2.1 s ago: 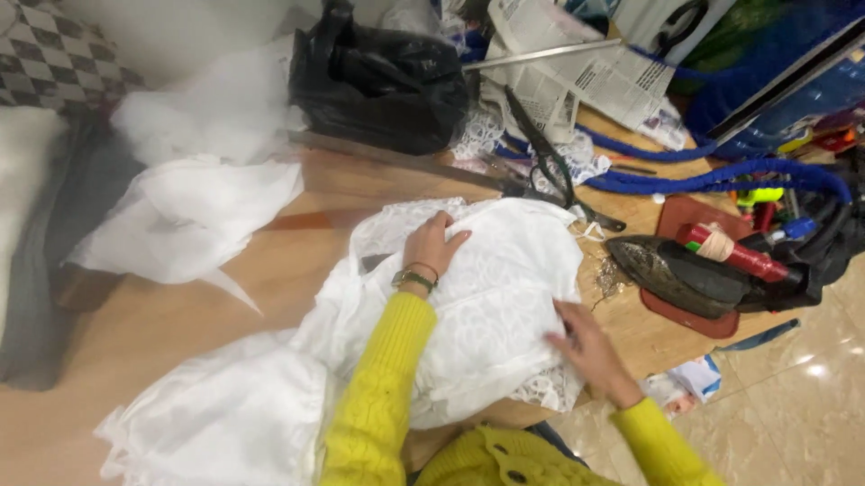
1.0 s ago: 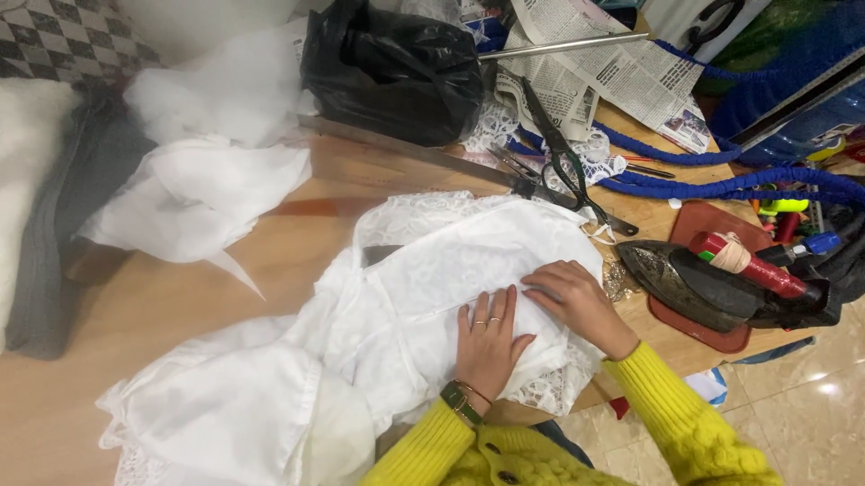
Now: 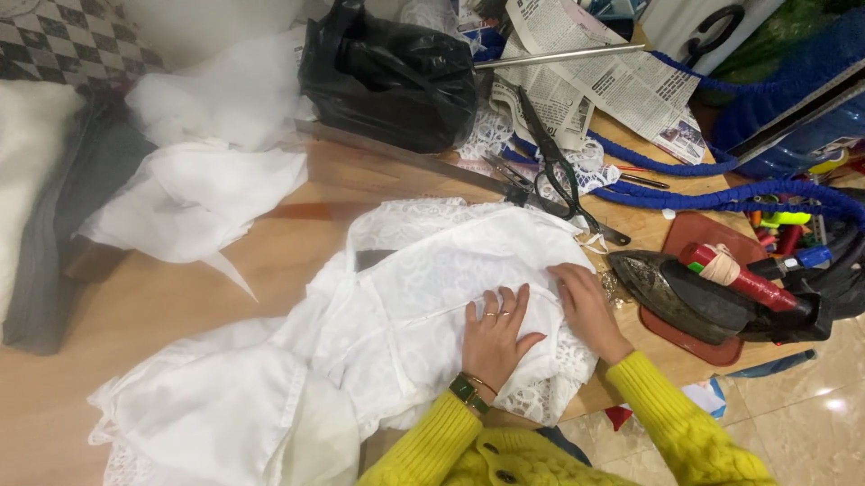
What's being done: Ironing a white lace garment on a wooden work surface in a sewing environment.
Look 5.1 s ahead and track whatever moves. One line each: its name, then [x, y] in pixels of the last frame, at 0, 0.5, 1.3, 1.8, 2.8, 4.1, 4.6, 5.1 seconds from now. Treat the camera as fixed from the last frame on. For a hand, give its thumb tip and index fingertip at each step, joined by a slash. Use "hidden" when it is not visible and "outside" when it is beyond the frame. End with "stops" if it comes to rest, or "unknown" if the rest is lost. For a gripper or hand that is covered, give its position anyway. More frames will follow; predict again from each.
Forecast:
steam iron with red handle: [700, 294] [700, 294] [678, 309] [601, 318] [459, 332] [692, 323] [707, 299] [704, 300]
left hand: [545, 334]/[520, 288] [536, 346]/[499, 292] [547, 344]/[516, 286] [541, 346]/[494, 292] [366, 344]/[360, 323] [378, 330]/[356, 306] [380, 298]/[356, 273] [392, 301]/[374, 274]
right hand: [559, 290]/[545, 273] [535, 328]/[540, 280] [672, 287]/[680, 259] [589, 305]/[600, 279] [425, 341]/[441, 306] [686, 296]/[707, 283] [685, 266]/[705, 235] [521, 316]/[523, 271]

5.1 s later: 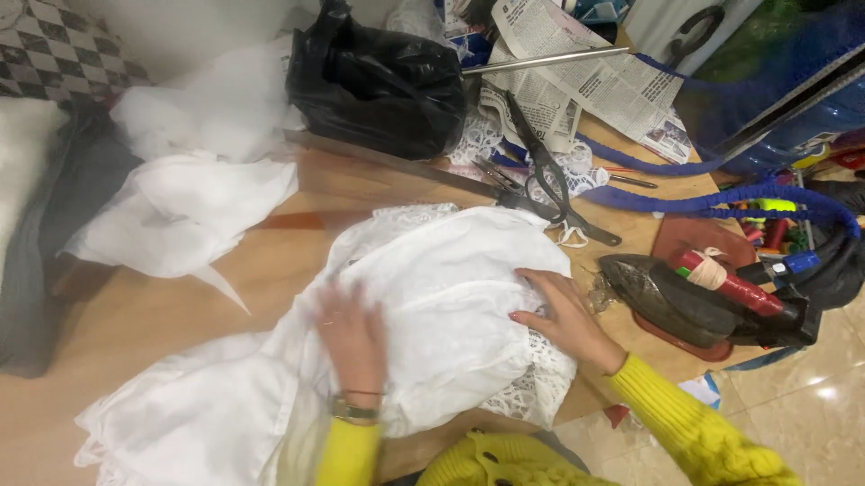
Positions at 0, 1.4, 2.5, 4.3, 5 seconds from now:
white lace dress: [426, 313] [422, 321] [422, 321] [398, 328] [370, 313]
steam iron with red handle: [692, 298] [689, 299] [603, 337] [671, 304] [671, 304]
left hand: [383, 308]/[365, 282] [498, 363]/[482, 284] [499, 366]/[480, 283] unknown
right hand: [513, 319]/[514, 274] [676, 280]/[691, 251] [586, 310]/[605, 286] [551, 356]/[549, 332] [504, 319]/[520, 290]

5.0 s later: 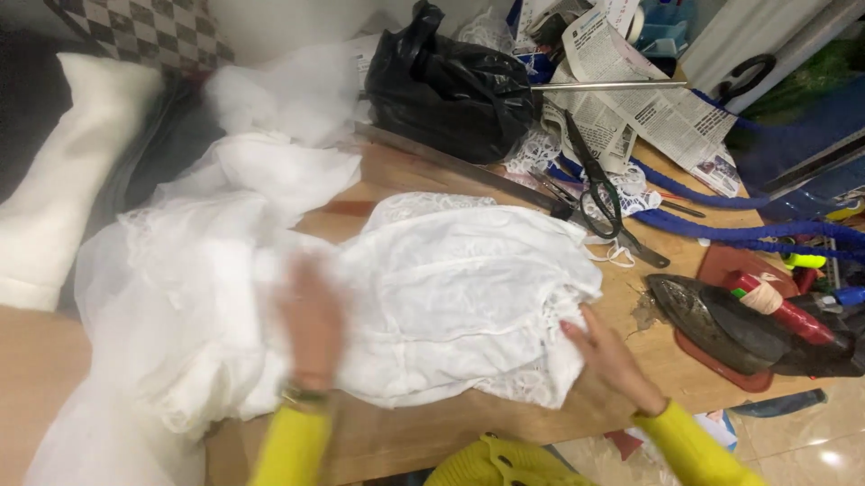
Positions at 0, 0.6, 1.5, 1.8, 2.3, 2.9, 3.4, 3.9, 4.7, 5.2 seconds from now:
white lace dress: [426, 302] [433, 302] [411, 314] [414, 311] [405, 307] [403, 308] [402, 310] [402, 309] [394, 310] [394, 310]
steam iron with red handle: [737, 321] [737, 321] [737, 321] [737, 321] [737, 321] [737, 321] [737, 321] [737, 321] [708, 348] [543, 334]
left hand: [336, 287]/[309, 255] [403, 298]/[371, 276] [480, 229]/[455, 226] [455, 214]/[435, 194] [408, 334]/[393, 297] [442, 351]/[422, 328] [369, 381]/[339, 365] [361, 380]/[328, 364] [492, 345]/[465, 310] [487, 352]/[459, 315]
right hand: [560, 322]/[573, 298] [546, 326]/[548, 314] [624, 238]/[627, 203] [587, 236]/[581, 183] [488, 339]/[502, 263] [501, 325]/[499, 285] [484, 336]/[473, 299] [595, 312]/[603, 271] [708, 327]/[714, 298] [538, 317]/[549, 290]

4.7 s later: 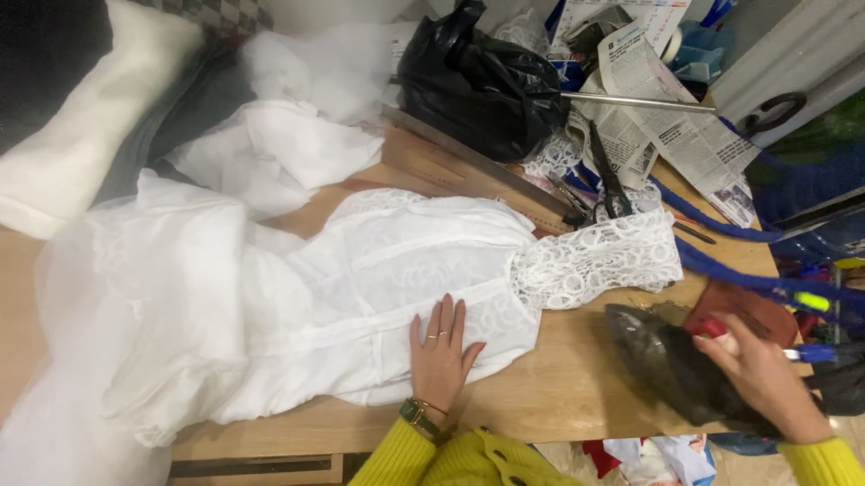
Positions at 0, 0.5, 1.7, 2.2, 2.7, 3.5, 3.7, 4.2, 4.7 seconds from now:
white lace dress: [392, 294] [392, 294] [392, 294] [392, 294] [392, 294] [392, 295] [395, 296] [395, 286] [427, 278]
steam iron with red handle: [696, 367] [538, 327] [521, 326] [643, 357] [732, 362] [722, 353] stops
left hand: [484, 339]/[461, 301] [478, 345]/[455, 305] [368, 365]/[354, 339] [380, 362]/[359, 331] [477, 350]/[458, 308] [413, 387]/[394, 364] [374, 406]/[361, 395] [340, 281]/[300, 296] [392, 228]/[379, 226]
right hand: [699, 348]/[709, 321] [532, 315]/[546, 291] [513, 321]/[528, 282] [633, 320]/[644, 301] [742, 334]/[754, 320] [540, 281]/[540, 254] [477, 247]/[484, 217] [442, 347]/[463, 303] [415, 392]/[404, 407]

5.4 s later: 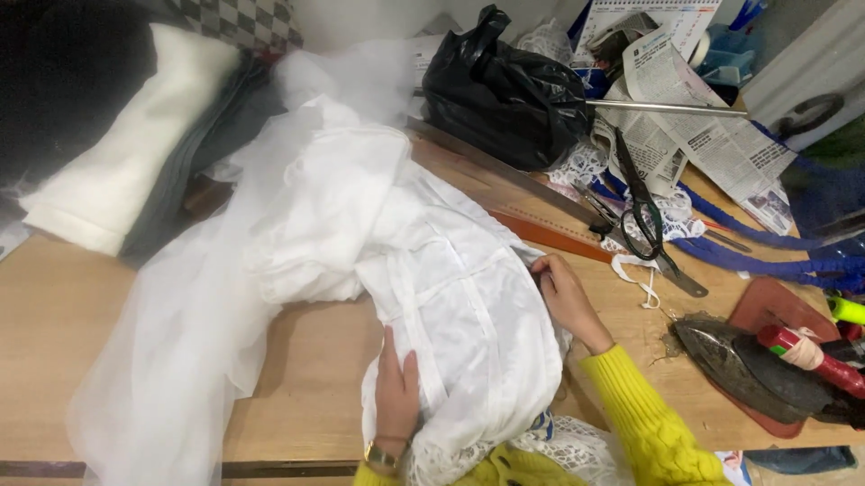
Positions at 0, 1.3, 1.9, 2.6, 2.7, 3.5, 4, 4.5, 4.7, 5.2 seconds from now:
white lace dress: [453, 297] [460, 313] [468, 321] [465, 298] stops
steam iron with red handle: [764, 369] [764, 369] [764, 369] [764, 369] [764, 369] [764, 369] [764, 369] [760, 377] [714, 389] [590, 340]
left hand: [409, 355]/[387, 329] [418, 376]/[428, 365] [464, 395]/[412, 344] [429, 394]/[409, 322] [442, 398]/[416, 328] [466, 299]/[450, 260] [511, 336]/[497, 291] [504, 319]/[490, 292] [508, 324]/[492, 292] [509, 342]/[495, 292]
right hand: [545, 277]/[533, 273] [553, 256]/[552, 249] [550, 296]/[533, 273] [550, 292]/[547, 275] [554, 294]/[552, 275] [507, 314]/[508, 260] [723, 324]/[771, 296] [761, 361]/[777, 343] [723, 364]/[726, 348] [585, 337]/[606, 318]

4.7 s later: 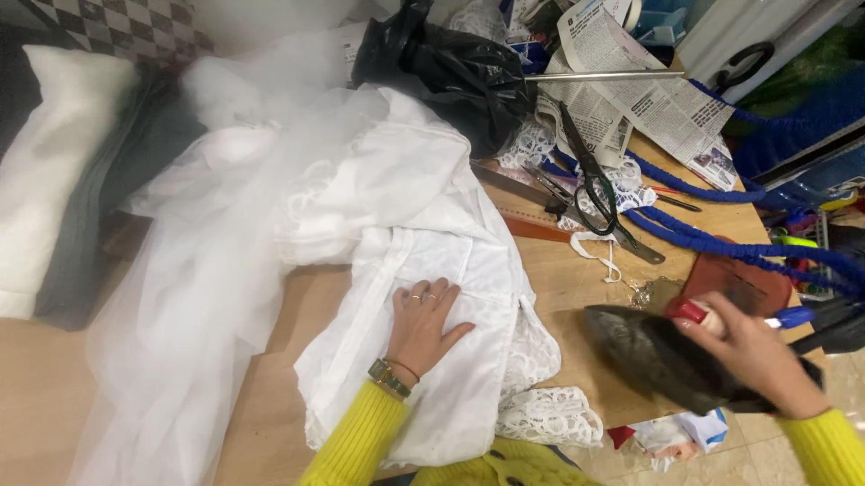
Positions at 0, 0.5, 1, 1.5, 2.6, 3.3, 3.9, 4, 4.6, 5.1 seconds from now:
white lace dress: [430, 297] [430, 297] [430, 297] [422, 296] [433, 302] [433, 302] [420, 303] [415, 301] [436, 304] [450, 299]
steam iron with red handle: [679, 356] [554, 331] [512, 319] [457, 302] [669, 349] [731, 323] [743, 326] stops
left hand: [474, 321]/[455, 290] [477, 340]/[456, 290] [422, 298]/[409, 274] [385, 263]/[371, 261] [399, 281]/[372, 261] [442, 318]/[413, 278] [364, 302]/[347, 292] [359, 307]/[343, 304] [396, 314]/[374, 301] [513, 303]/[522, 284]
right hand: [684, 329]/[686, 312] [550, 325]/[568, 303] [507, 309]/[527, 287] [438, 287]/[462, 263] [671, 307]/[682, 300] [747, 285]/[767, 287] [501, 348]/[509, 313] [486, 335]/[497, 297] [499, 354]/[502, 303] [515, 410]/[521, 411]

